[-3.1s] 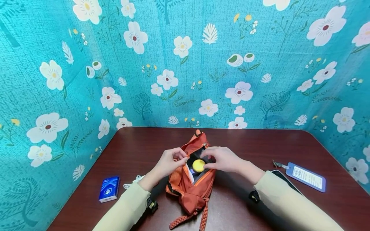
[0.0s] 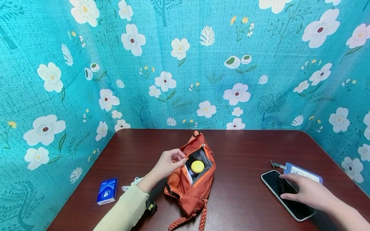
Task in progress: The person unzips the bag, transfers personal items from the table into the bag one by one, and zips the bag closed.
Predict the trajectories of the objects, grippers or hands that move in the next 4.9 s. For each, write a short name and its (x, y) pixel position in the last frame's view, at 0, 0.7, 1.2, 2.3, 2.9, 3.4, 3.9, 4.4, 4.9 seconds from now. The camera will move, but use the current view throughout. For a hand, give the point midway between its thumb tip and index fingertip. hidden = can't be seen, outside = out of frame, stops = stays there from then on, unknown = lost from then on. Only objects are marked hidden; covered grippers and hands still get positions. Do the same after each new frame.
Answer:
smartphone in pale case: (287, 195) (283, 195) (281, 195) (283, 193) (269, 186) (247, 168) (223, 154) (204, 155) (191, 161)
right hand: (283, 188) (276, 188) (277, 189) (278, 184) (274, 177) (250, 163) (226, 151) (210, 152) (199, 157)

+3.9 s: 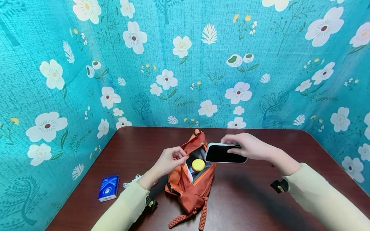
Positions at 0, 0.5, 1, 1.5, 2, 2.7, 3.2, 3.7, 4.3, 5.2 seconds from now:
smartphone in pale case: (226, 153) (206, 154) (193, 159) (193, 162) (192, 166) (192, 169) (193, 166) (193, 168) (194, 167) (194, 165)
right hand: (228, 150) (212, 150) (200, 155) (202, 158) (200, 159) (201, 161) (200, 161) (197, 166) (201, 165) (227, 163)

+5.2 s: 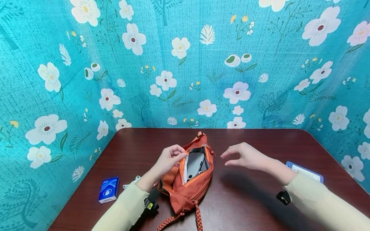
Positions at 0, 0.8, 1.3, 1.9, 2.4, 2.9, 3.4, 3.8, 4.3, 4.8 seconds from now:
blue ID badge holder with clip: (306, 173) (306, 173) (306, 173) (306, 173) (301, 173) (301, 173) (300, 172) (301, 174) (285, 166) (260, 157)
right hand: (226, 163) (265, 165) (281, 170) (292, 172) (296, 171) (296, 169) (296, 169) (295, 166) (284, 159) (261, 151)

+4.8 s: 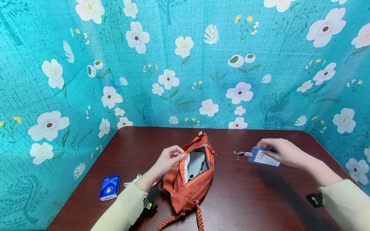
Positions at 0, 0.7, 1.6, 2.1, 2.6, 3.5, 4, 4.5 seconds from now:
blue ID badge holder with clip: (265, 157) (234, 149) (203, 156) (203, 159) (203, 162) (197, 162) stops
right hand: (263, 152) (232, 144) (204, 152) (205, 156) (207, 160) (203, 159) stops

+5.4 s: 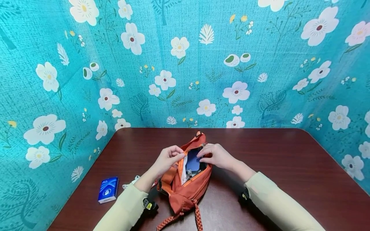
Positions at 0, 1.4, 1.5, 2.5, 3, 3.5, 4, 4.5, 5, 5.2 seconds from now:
left hand: (187, 155) (188, 155) (188, 155) (188, 157) (190, 158) (193, 151) (200, 133) (201, 136) stops
right hand: (201, 159) (211, 147) (210, 146) (208, 147) (207, 144) (207, 140) (205, 141) (204, 142) (205, 143) (204, 145)

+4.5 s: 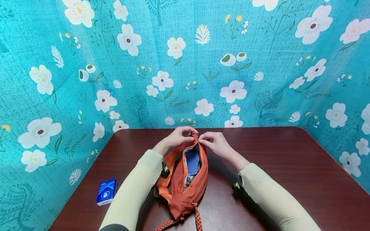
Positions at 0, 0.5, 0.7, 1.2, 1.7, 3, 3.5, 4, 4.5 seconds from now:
orange waist bag: (187, 177) (187, 177) (187, 177) (187, 177) (189, 176) (191, 176) (193, 176) (195, 176) (196, 176)
left hand: (199, 136) (198, 137) (197, 136) (196, 134) (195, 134) (199, 156) stops
right hand: (202, 141) (202, 142) (202, 145) (202, 161) (200, 171) (201, 170) (201, 165) (204, 166) (208, 175)

